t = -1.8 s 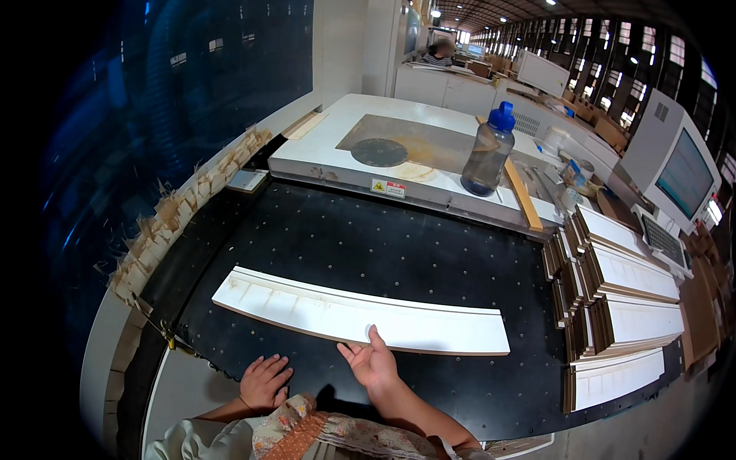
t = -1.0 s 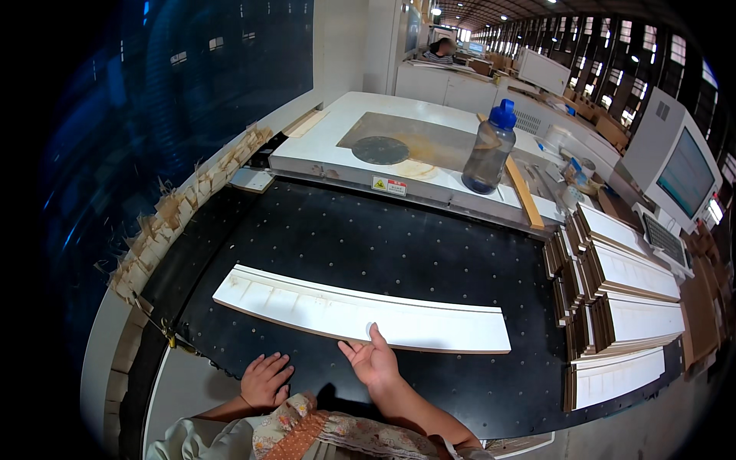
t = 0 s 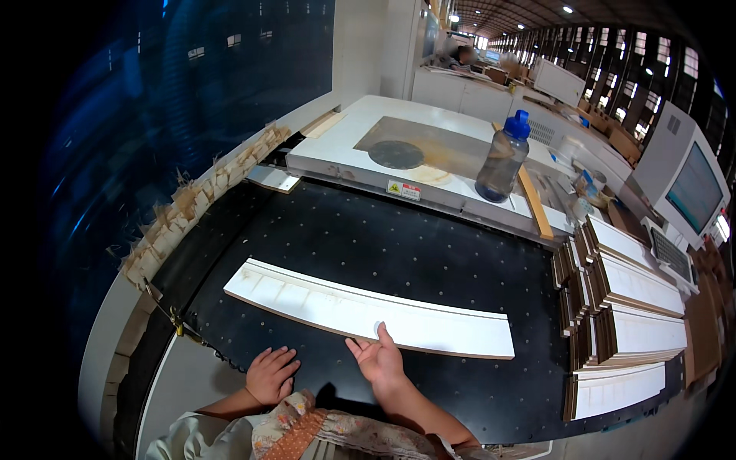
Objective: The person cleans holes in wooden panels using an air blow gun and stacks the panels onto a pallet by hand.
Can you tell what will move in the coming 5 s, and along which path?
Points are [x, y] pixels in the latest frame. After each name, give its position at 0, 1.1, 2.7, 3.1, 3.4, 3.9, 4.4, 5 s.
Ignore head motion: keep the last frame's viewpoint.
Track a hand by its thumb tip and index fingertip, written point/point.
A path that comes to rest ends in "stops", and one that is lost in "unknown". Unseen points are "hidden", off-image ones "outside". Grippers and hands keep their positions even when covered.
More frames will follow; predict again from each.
plain white grooved panel: [366, 316] [351, 310] [390, 271] [441, 294] [451, 303] [462, 310] [467, 307] [416, 288]
white contoured panel with drilled holes: [271, 178] [271, 178] [271, 178] [271, 178] [370, 183] [384, 195] [362, 228] [347, 263]
thin wooden offcut strip: hidden hidden [258, 211] [370, 305] [362, 372] stops
left hand: [290, 379]/[296, 365] [292, 381]/[299, 365] [294, 227]/[276, 208] [350, 242]/[342, 219] [350, 217]/[340, 202] [345, 212]/[339, 205] [284, 264]/[279, 250] [366, 269]/[362, 243]
right hand: [382, 323]/[370, 318] [391, 324]/[375, 320] [460, 336]/[449, 325] [475, 361]/[478, 362] [472, 379]/[483, 376] [514, 399]/[511, 388] [517, 394]/[506, 381] [488, 364]/[481, 350]

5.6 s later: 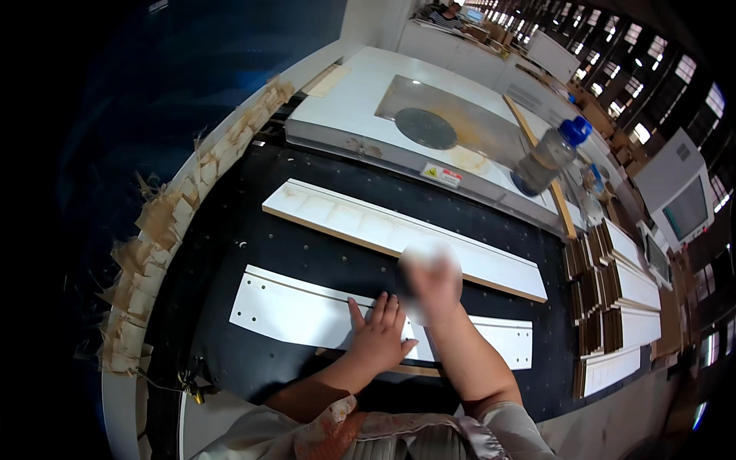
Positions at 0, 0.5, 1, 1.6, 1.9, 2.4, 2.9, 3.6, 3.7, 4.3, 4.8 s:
plain white grooved panel: [408, 240] [371, 202] [392, 207] [374, 183] [372, 182] [373, 181] [372, 182] [278, 160] stops
white contoured panel with drilled holes: [377, 323] [396, 329] [396, 329] [396, 329] [396, 329] [396, 329] [396, 329] [396, 329] [396, 329] [396, 329] [420, 312]
thin wooden offcut strip: [397, 368] [397, 368] [397, 368] [397, 368] [397, 368] [397, 368] [397, 368] [392, 355] [384, 348] [466, 388] [455, 435]
left hand: [413, 341]/[401, 306] [407, 343]/[398, 308] [415, 250]/[415, 219] [384, 204]/[364, 191] [387, 194]/[355, 184] [380, 201]/[354, 180] [376, 201]/[351, 182] [396, 342]/[404, 314] [396, 341]/[400, 311] [371, 334]/[391, 290] [366, 329]/[396, 283]
right hand: [435, 253]/[430, 248] [421, 332]/[395, 326] unknown

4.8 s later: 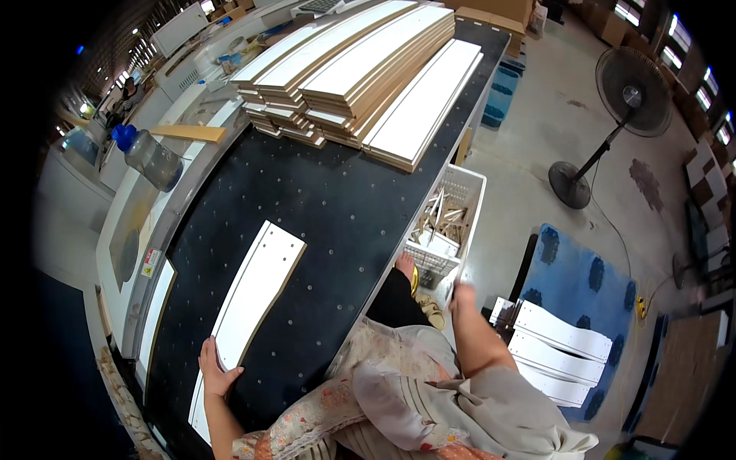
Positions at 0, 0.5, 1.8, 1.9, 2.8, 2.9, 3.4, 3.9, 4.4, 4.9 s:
white contoured panel with drilled holes: [239, 320] [233, 326] [207, 331] stops
brass air blow gun with long nozzle: outside outside outside outside [211, 418] [205, 428] outside stops
left hand: [239, 370]/[208, 334] [242, 379]/[208, 344] outside outside [244, 405]/[239, 408] [237, 417]/[235, 422] [233, 452]/[236, 457] stops
right hand: [459, 277]/[456, 281] [354, 264]/[350, 260] [227, 317]/[199, 300] stops

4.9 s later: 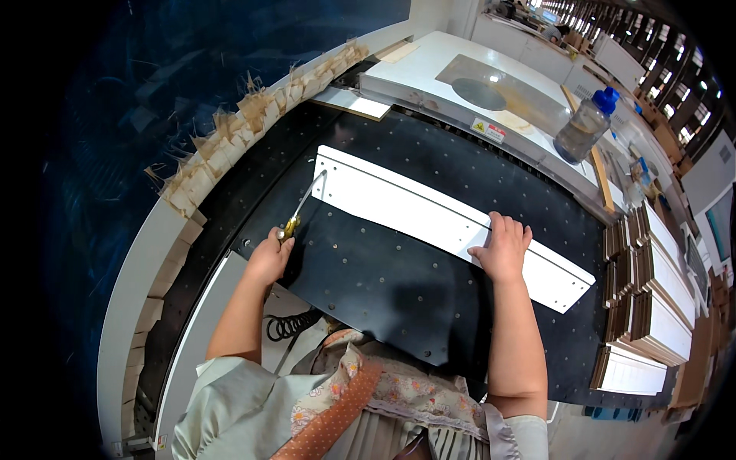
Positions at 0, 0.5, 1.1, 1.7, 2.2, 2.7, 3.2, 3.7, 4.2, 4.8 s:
white contoured panel with drilled holes: [454, 226] [453, 227] [453, 226] [453, 227] [452, 235] [453, 189] [543, 217] [512, 251] [526, 253] [526, 260]
brass air blow gun with long nozzle: [290, 227] [295, 246] [286, 241] [365, 285] [362, 299] [349, 300] [379, 300] [365, 308] [305, 286] [324, 283]
left hand: [292, 240]/[282, 236] [296, 260]/[282, 255] [287, 252]/[272, 243] [361, 301]/[354, 295] [355, 311]/[351, 306] [345, 315]/[345, 309] [377, 312]/[375, 298] [359, 320]/[349, 309] [304, 300]/[292, 294] [324, 297]/[313, 290]

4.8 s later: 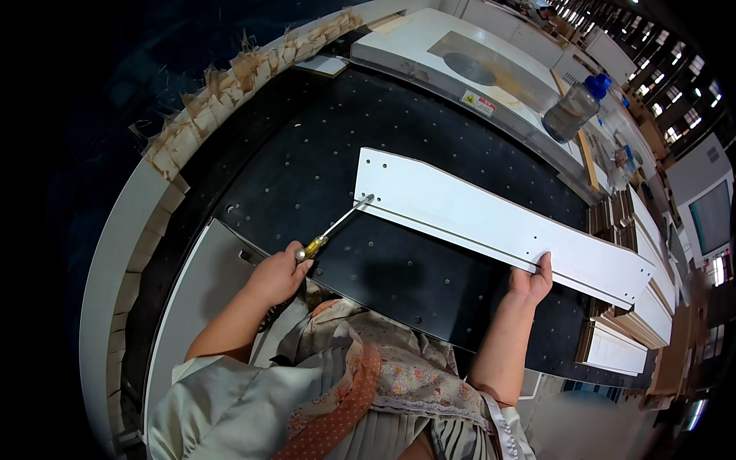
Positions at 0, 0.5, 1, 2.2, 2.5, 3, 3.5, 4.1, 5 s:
white contoured panel with drilled holes: [514, 230] [516, 231] [522, 239] [529, 243] [543, 250] [627, 224] [605, 194] [619, 171] [644, 405]
brass air blow gun with long nozzle: [312, 247] [302, 240] [321, 227] [296, 207] [216, 189] [212, 216] [215, 216] [215, 216] hidden
left hand: [310, 263]/[299, 256] [301, 256]/[290, 250] [318, 243]/[305, 236] [294, 225]/[285, 216] [226, 195]/[219, 187] [231, 236]/[218, 223] [309, 279]/[303, 255] [371, 283]/[379, 268] [434, 303]/[452, 296]
right hand: [546, 253]/[546, 241] [549, 255]/[547, 244] [550, 262]/[551, 248] [560, 267]/[558, 256] [582, 270]/[578, 261] [682, 233]/[681, 217] [584, 218]/[595, 206] [533, 241]/[541, 233] [618, 409]/[621, 404]

